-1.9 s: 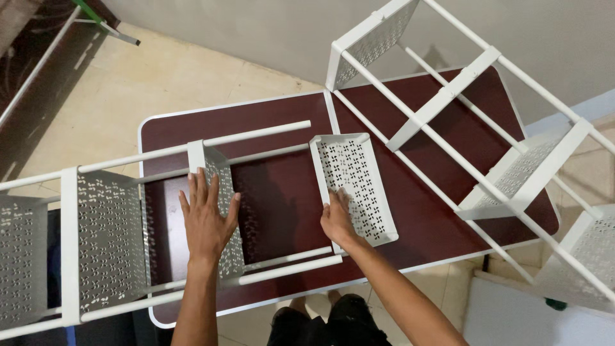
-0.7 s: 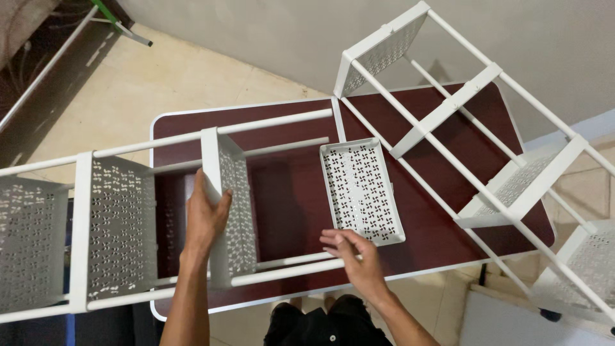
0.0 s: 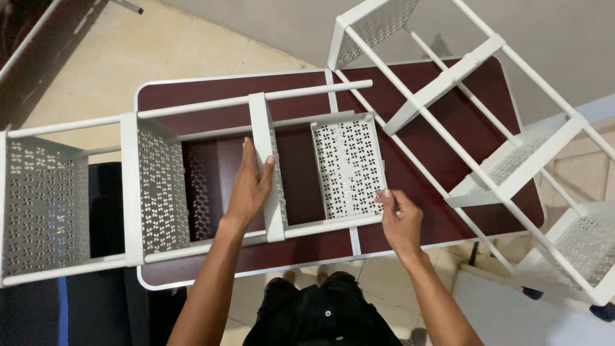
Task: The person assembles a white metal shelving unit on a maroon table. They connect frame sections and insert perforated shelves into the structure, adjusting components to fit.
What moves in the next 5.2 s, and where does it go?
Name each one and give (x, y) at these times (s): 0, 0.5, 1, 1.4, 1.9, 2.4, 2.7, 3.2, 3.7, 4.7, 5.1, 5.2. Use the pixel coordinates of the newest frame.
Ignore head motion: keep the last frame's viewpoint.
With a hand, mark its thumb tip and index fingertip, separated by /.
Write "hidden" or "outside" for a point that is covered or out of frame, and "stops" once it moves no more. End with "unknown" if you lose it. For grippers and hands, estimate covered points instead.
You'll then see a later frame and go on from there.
white three-tier shelving frame: (159, 190) (138, 189) (141, 188) (141, 189) (141, 185) (133, 196) (136, 194) (139, 191) (136, 195) stops
left hand: (273, 158)/(246, 137) (276, 244)/(259, 203) (278, 239)/(260, 200) (278, 235)/(261, 199) (272, 234)/(270, 202) (276, 233)/(269, 208) (279, 236)/(270, 212) (281, 240)/(271, 213) stops
right hand: (385, 193)/(381, 192) (302, 247)/(300, 219) (301, 233)/(295, 214) (302, 234)/(296, 215) (300, 236)/(296, 218) (296, 231)/(302, 223) (305, 237)/(299, 218) (312, 243)/(311, 224) (327, 234)/(312, 220) (341, 228)/(321, 218) (331, 223)/(336, 224) (331, 230)/(334, 216)

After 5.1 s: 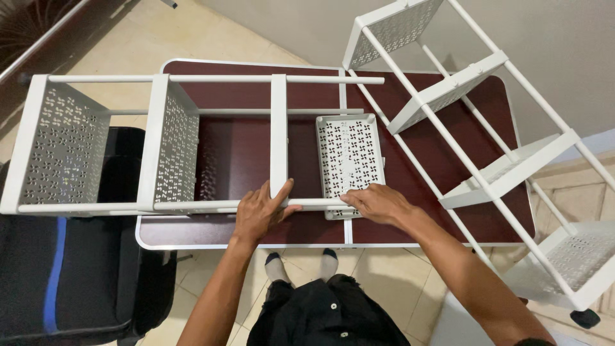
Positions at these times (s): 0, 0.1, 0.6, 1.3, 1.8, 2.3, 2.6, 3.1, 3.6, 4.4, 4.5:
short white rod: (342, 202) (343, 201) (342, 204) (343, 205) (343, 208) (343, 205) (343, 205) (343, 203) (341, 205) (372, 154) (374, 153)
right hand: (346, 201)/(350, 204) (346, 206)/(349, 195) (350, 203)/(348, 206) (349, 207)/(345, 203) (357, 212)/(352, 205) (358, 211)/(353, 199) (362, 211)/(359, 196) (367, 207)/(365, 194) (368, 211)/(373, 197) (381, 204)/(385, 173) (379, 205)/(383, 173)

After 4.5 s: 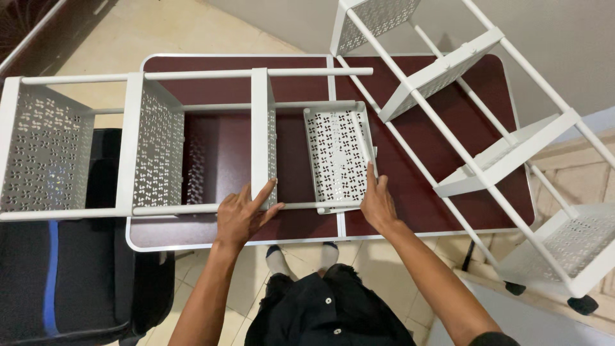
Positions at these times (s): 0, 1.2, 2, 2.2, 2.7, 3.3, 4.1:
white three-tier shelving frame: (157, 146) (152, 146) (150, 138) (150, 138) (139, 143) (138, 156) (142, 151)
short white rod: (363, 142) (316, 159) (307, 154) stops
short white rod: (320, 72) (320, 72) (320, 72) (320, 72) (313, 68) (311, 89) (309, 82)
left hand: (281, 204)/(273, 177) (278, 205)/(270, 179) (262, 173)/(241, 138) (267, 141)/(245, 100) (264, 84)/(248, 63) (259, 95)/(245, 79) (261, 92)/(244, 83)
right hand: (370, 196)/(373, 163) (330, 201)/(325, 188) (346, 127)/(345, 98) (331, 111)/(330, 80) (298, 87)/(296, 58) (314, 90)/(325, 82) (308, 78)/(319, 71)

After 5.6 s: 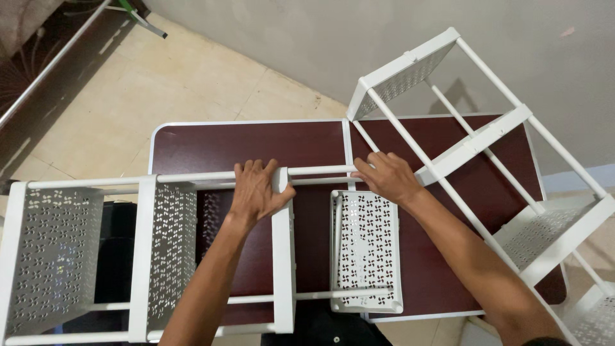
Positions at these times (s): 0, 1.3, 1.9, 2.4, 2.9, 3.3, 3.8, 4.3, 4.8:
white three-tier shelving frame: (167, 258) (161, 258) (161, 256) (154, 261) (161, 262) (162, 262) (171, 261) (183, 255) (180, 247)
short white rod: (338, 169) (339, 176) (357, 176) (368, 235) (352, 237) (341, 250) (357, 253) stops
short white rod: (342, 294) (342, 294) (342, 294) (342, 294) (342, 294) (329, 323) (350, 323) (356, 320) (354, 317)
small white plastic hook: hidden hidden hidden hidden hidden hidden hidden (400, 222) (414, 224)
left hand: (291, 188)/(273, 174) (288, 190)/(272, 174) (286, 186)/(271, 168) (288, 188)/(269, 172) (311, 279)/(269, 235) (292, 312)/(273, 258) (295, 299)/(276, 251) (293, 292)/(277, 244) (296, 292)/(277, 242)
right hand: (352, 176)/(359, 164) (352, 180)/(367, 178) (373, 179)/(380, 183) (374, 247)/(374, 248) (352, 256)/(359, 237) (340, 268)/(350, 250) (405, 302)/(403, 284) (407, 244)/(409, 227) (414, 234)/(412, 225)

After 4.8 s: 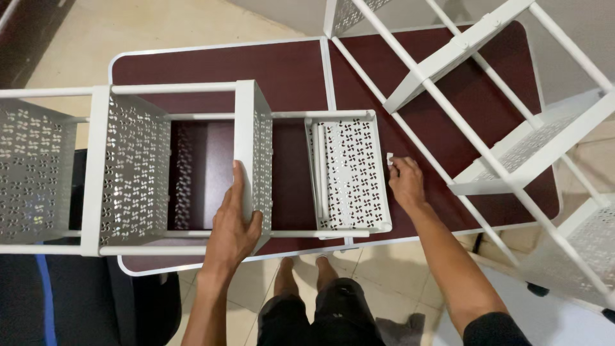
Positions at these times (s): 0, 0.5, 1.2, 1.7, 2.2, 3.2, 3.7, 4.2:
white three-tier shelving frame: (130, 173) (128, 176) (120, 180) (110, 184) (138, 166) (29, 150) (19, 116) (33, 108)
white perforated shelf tray: (348, 175) (348, 175) (342, 183) (348, 180) (319, 210) stops
short white rod: (320, 234) (320, 234) (320, 234) (307, 237) (324, 223) (286, 179) (276, 133) (275, 112)
small white plastic hook: (390, 160) (363, 178) hidden hidden hidden hidden hidden hidden
left hand: (256, 216)/(230, 164) (253, 217)/(231, 165) (250, 215)/(227, 164) (247, 215)/(217, 166) (163, 243)/(86, 210) (10, 137)/(9, 151) (33, 80)/outside (214, 134)/(195, 71)
right hand: (391, 171)/(390, 162) (360, 174)/(358, 168) (379, 200)/(379, 190) (362, 196)/(375, 177) (291, 233)/(285, 215) (245, 189)/(232, 177) (230, 143)/(218, 129) (228, 125)/(221, 108)

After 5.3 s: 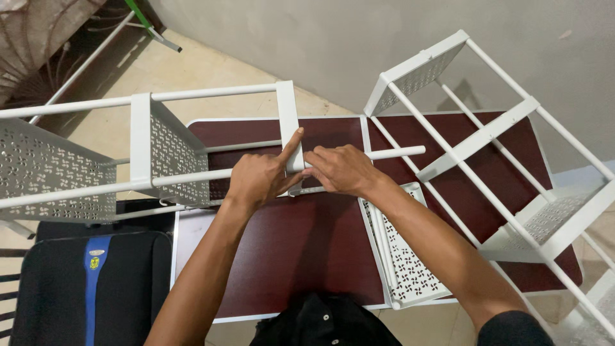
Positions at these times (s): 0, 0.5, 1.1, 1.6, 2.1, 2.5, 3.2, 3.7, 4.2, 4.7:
white three-tier shelving frame: (171, 156) (171, 155) (170, 154) (168, 157) (165, 156) (158, 155) (170, 148) (187, 149) (173, 143) (141, 134)
short white rod: (365, 157) (366, 160) (365, 162) (365, 163) (366, 161) (407, 163) (390, 225) (392, 234) (383, 229) hidden
left hand: (309, 175)/(299, 127) (307, 177)/(301, 130) (307, 178)/(297, 131) (306, 180)/(296, 133) (303, 177)/(292, 131) (298, 173)/(288, 128) (292, 170)/(285, 124) (296, 172)/(289, 125) (286, 176)/(267, 125) (249, 142)/(239, 121)
right hand: (305, 172)/(314, 164) (303, 175)/(308, 168) (325, 175)/(317, 157) (329, 178)/(324, 163) (345, 168)/(342, 159) (388, 163)/(384, 156) (391, 234)/(393, 215) (392, 246)/(398, 226) (355, 230)/(358, 208) (332, 186)/(329, 170)

